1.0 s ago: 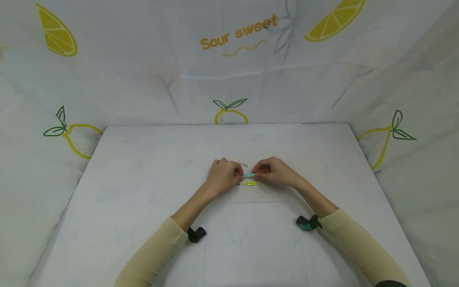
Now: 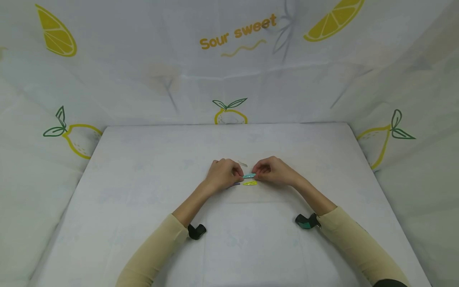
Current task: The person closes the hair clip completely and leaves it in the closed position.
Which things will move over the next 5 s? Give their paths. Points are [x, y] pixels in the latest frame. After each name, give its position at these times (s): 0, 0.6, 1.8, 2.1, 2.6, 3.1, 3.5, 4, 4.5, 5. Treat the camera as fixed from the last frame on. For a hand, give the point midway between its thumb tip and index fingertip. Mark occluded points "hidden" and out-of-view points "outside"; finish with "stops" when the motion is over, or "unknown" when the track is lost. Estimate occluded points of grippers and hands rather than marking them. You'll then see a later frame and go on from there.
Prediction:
left hand: [248, 178] [248, 178] [248, 178] [248, 178] [247, 173] [242, 164] stops
right hand: [260, 176] [260, 176] [260, 176] [260, 176] [258, 171] [254, 167] stops

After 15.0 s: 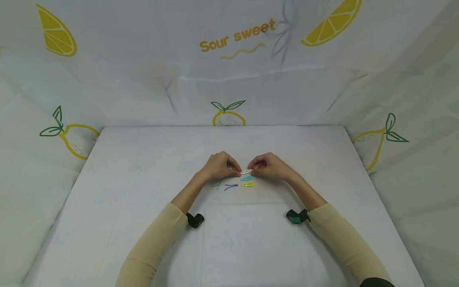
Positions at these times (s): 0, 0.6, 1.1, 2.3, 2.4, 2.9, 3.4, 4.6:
left hand: [246, 173] [245, 173] [244, 171] [229, 167] [227, 167] [222, 167] stops
right hand: [256, 171] [256, 171] [255, 171] [241, 167] [240, 167] [231, 169] [226, 171] [226, 171]

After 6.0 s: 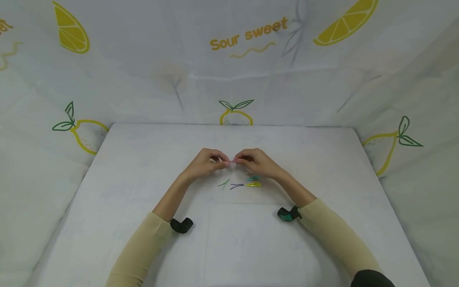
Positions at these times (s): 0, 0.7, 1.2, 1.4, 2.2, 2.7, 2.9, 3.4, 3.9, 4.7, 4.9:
pink hair clip: [232, 163] [234, 163] [233, 163] [233, 163] [236, 162] [236, 164] [236, 165] [236, 167] [237, 170] stops
right hand: [240, 163] [243, 164] [243, 163] [242, 163] [244, 163] [246, 165] [246, 166] [246, 170] stops

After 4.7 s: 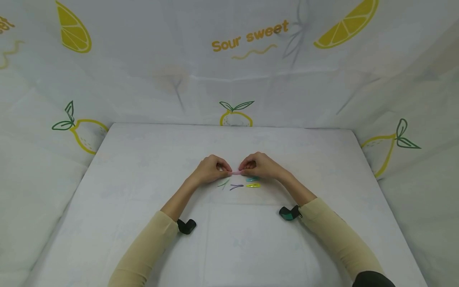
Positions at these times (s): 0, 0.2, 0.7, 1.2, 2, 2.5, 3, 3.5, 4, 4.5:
left hand: [236, 173] [236, 173] [236, 174] [236, 173] [235, 174] [233, 176] [231, 179] [228, 183] stops
right hand: [246, 173] [246, 173] [246, 173] [247, 173] [246, 173] [246, 172] [244, 173] [238, 176] [234, 178] [234, 179]

